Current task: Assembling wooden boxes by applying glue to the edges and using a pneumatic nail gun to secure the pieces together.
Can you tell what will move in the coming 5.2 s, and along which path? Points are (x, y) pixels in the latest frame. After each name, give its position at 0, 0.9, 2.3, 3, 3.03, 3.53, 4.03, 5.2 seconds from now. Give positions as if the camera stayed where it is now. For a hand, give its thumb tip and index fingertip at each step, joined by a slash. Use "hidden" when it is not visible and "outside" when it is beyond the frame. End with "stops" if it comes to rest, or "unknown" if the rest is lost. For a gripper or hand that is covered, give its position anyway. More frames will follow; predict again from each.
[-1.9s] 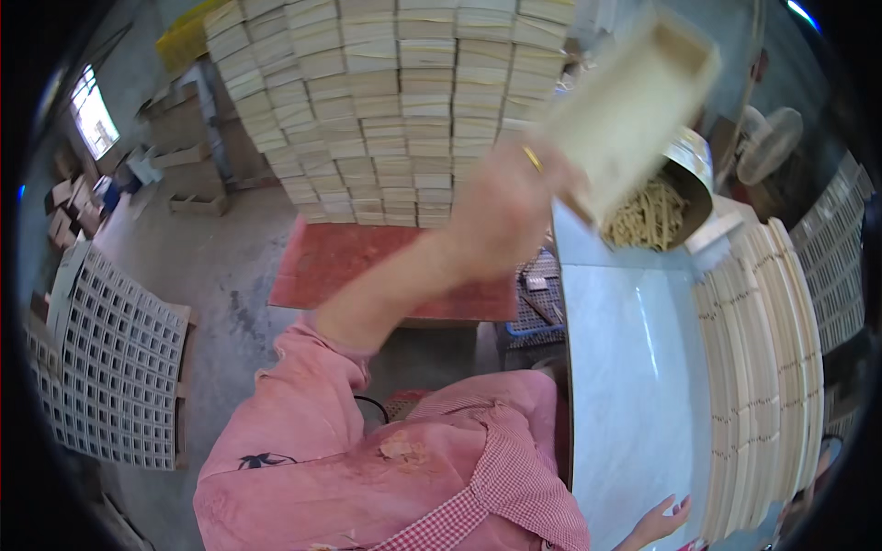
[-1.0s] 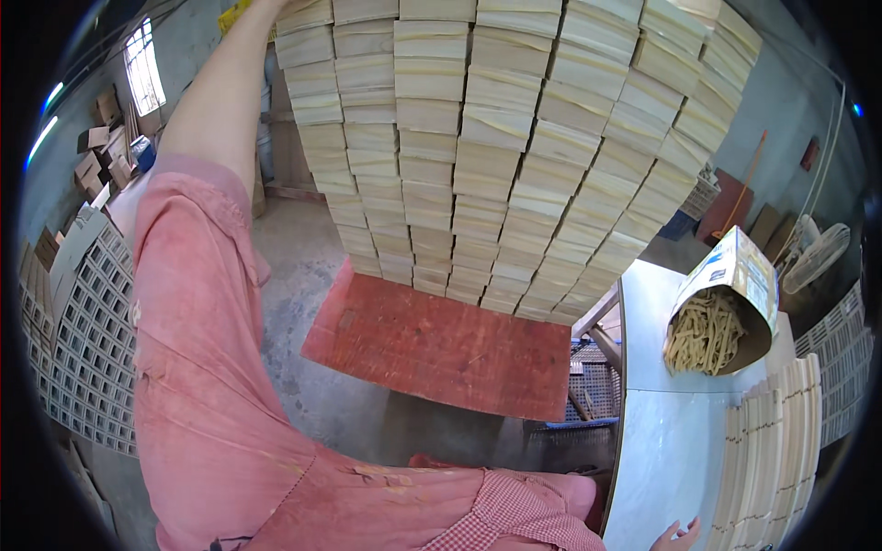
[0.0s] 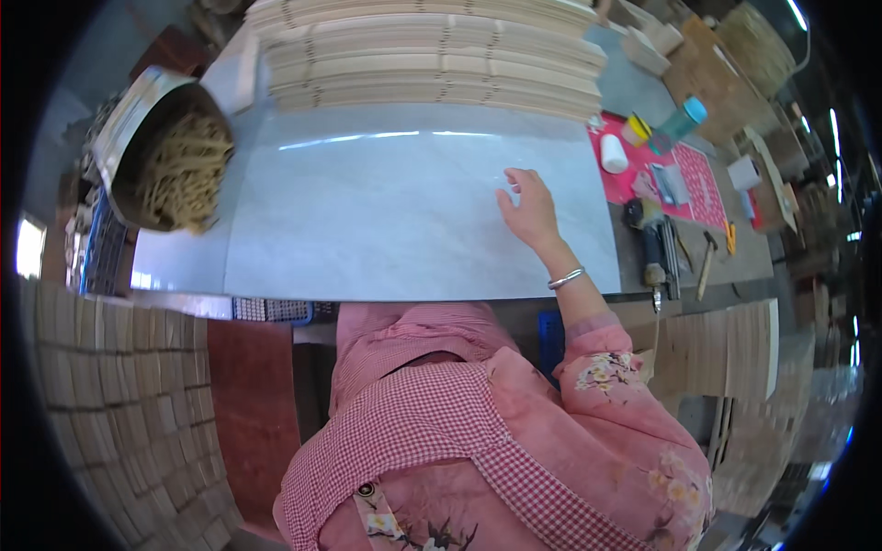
pink cloth rag: (645, 186) (613, 144) (240, 133) (234, 168) (239, 159) (297, 299) (652, 157) hidden
grooved wooden slat: hidden hidden hidden hidden hidden hidden (452, 73) (433, 94)
right hand: (500, 194)/(505, 175) (620, 152)/(620, 143) (255, 148)/(245, 137) (256, 184)/(247, 181) (257, 171)/(248, 166) (328, 304)/(310, 302) (648, 169)/(649, 161) (587, 90)/(587, 112)

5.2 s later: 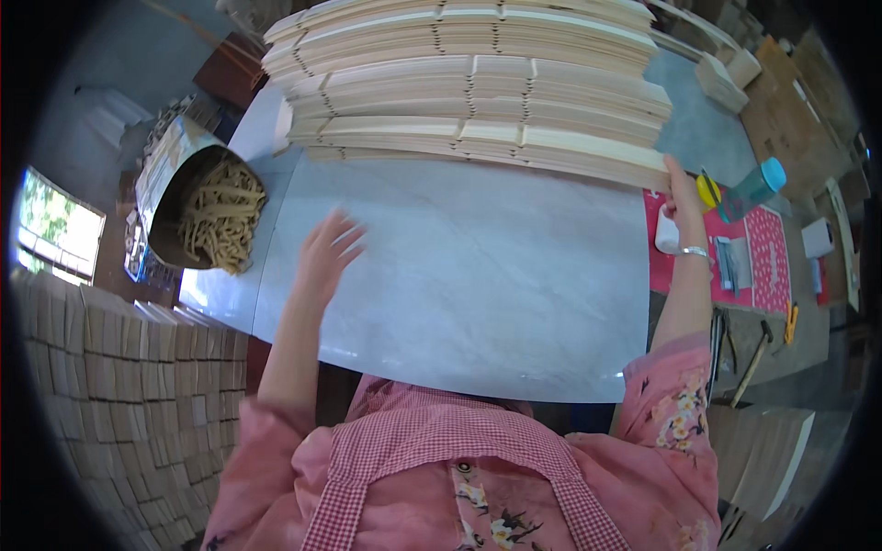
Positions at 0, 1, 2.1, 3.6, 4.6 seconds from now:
grooved wooden slat: (489, 136) (452, 231) (452, 231) (467, 258) (472, 258)
left hand: (329, 216)/(343, 219) (397, 288)/(415, 303) (300, 411)/(338, 382) (322, 263)/(337, 228) (320, 262)/(330, 229)
right hand: (660, 151)/(658, 176) (639, 345)/(647, 331) (301, 415)/(289, 417) (587, 285)/(586, 243) (592, 299)/(596, 265)

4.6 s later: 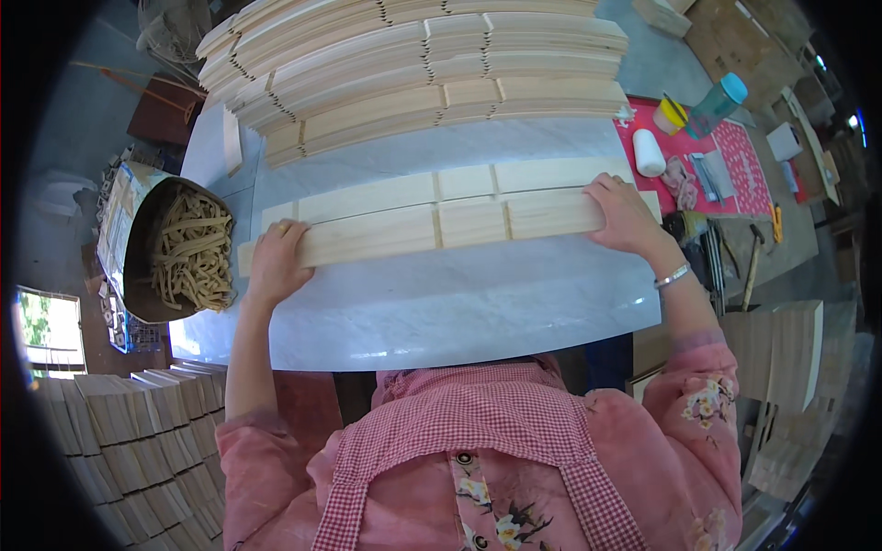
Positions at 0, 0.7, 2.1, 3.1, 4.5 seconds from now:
grooved wooden slat: (462, 223) (465, 250) (477, 301) (466, 312) (473, 324)
grooved wooden slat: hidden hidden (469, 267) (460, 276) (467, 288)
left hand: (307, 271)/(308, 234) (310, 292)/(313, 257) (295, 323)/(266, 305) (273, 284)/(255, 275) (281, 230)/(263, 222)
right hand: (591, 234)/(587, 201) (591, 258)/(589, 227) (643, 281)/(652, 259) (638, 242)/(642, 224) (624, 188)/(629, 174)

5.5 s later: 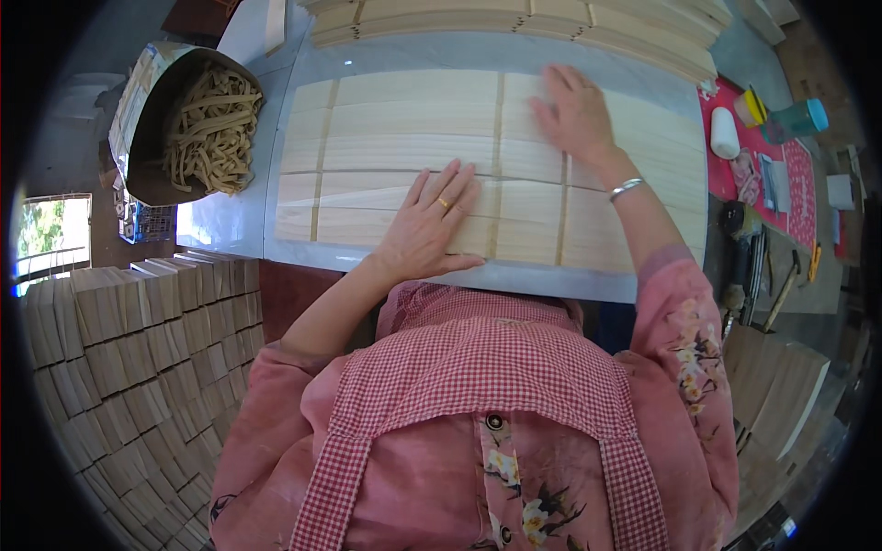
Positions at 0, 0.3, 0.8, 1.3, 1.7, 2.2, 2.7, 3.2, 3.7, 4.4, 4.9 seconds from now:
grooved wooden slat: (510, 241) (508, 239) (517, 201) (517, 200) (518, 200) (515, 209) stops
grooved wooden slat: (510, 90) (509, 92) (510, 65) stops
grooved wooden slat: (510, 123) (509, 124) (515, 90) stops
grooved wooden slat: (510, 157) (510, 157) (521, 118) (514, 122) stops
grooved wooden slat: (510, 200) (507, 202) (516, 165) (515, 163) (515, 163) (516, 171) (511, 175) (511, 177) (511, 172) (518, 118) (517, 66)
left hand: (479, 262)/(477, 185) (480, 256)/(474, 180) (488, 214)/(478, 140) (490, 219)/(482, 144) (490, 245)/(484, 172) (498, 255)/(482, 186) (481, 243)/(478, 203) (455, 218)/(456, 200) (454, 176)/(459, 142) (453, 147)/(451, 105) (458, 113)/(442, 95)
right hand: (542, 101)/(550, 75) (522, 94)/(528, 79) (529, 65)/(532, 49) (622, 159)/(628, 139) (598, 188)/(605, 159) (599, 189)/(607, 165) (608, 196)/(613, 189) (608, 201)/(611, 196) (610, 210)/(608, 187) (610, 182)/(608, 136) (573, 153)/(582, 123)

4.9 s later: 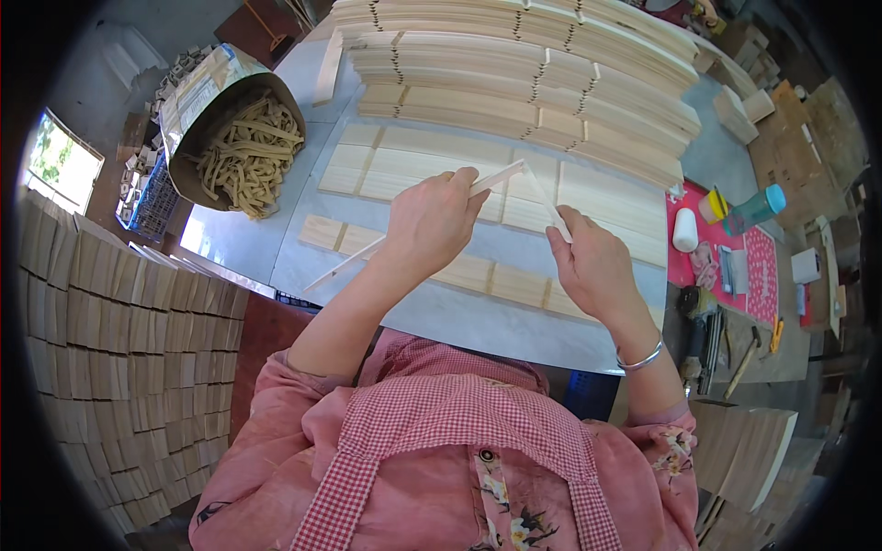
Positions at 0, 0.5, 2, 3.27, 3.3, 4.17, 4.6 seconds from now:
grooved wooden slat: (521, 165) (513, 176) (527, 215) (474, 224) (467, 226) (398, 231) (401, 207)
short wood offcut: hidden hidden hidden (474, 250) (467, 265) (362, 308) (324, 261)
left hand: (477, 193)/(466, 178) (478, 203)/(456, 205) (464, 232)/(469, 223) (488, 265)/(496, 265) (478, 269)/(486, 266) (368, 302)/(374, 293) (335, 265)/(331, 254)
right hand: (556, 234)/(566, 213) (547, 235)/(558, 245) (553, 259)/(557, 255) (501, 247)/(511, 246) (496, 243)/(508, 242) (446, 239)/(444, 209) (469, 234)/(480, 221)

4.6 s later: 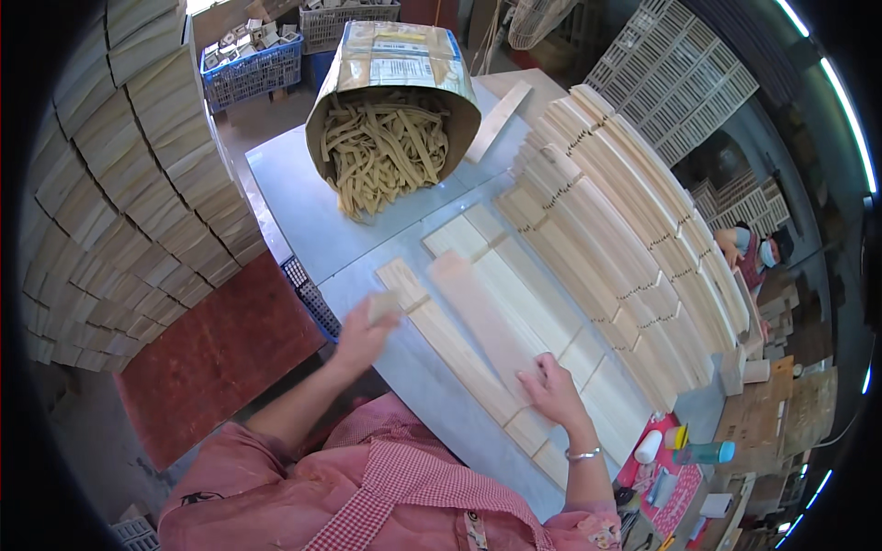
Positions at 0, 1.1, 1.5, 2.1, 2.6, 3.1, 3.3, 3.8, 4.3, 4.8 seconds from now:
grooved wooden slat: (485, 388) (485, 388) (485, 388) (485, 388) (485, 388) (532, 412) (540, 393) stops
grooved wooden slat: (485, 320) (493, 136) stops
short wood offcut: (384, 307) (357, 272) (349, 260) (339, 307) hidden hidden hidden hidden hidden hidden
right hand: (520, 377)/(531, 370) (497, 146)/(510, 143) (488, 257)/(494, 237) (572, 437)/(578, 424) (561, 482)/(580, 466) (567, 475)/(581, 459) (572, 460)/(583, 448) (648, 399)/(659, 385) stops

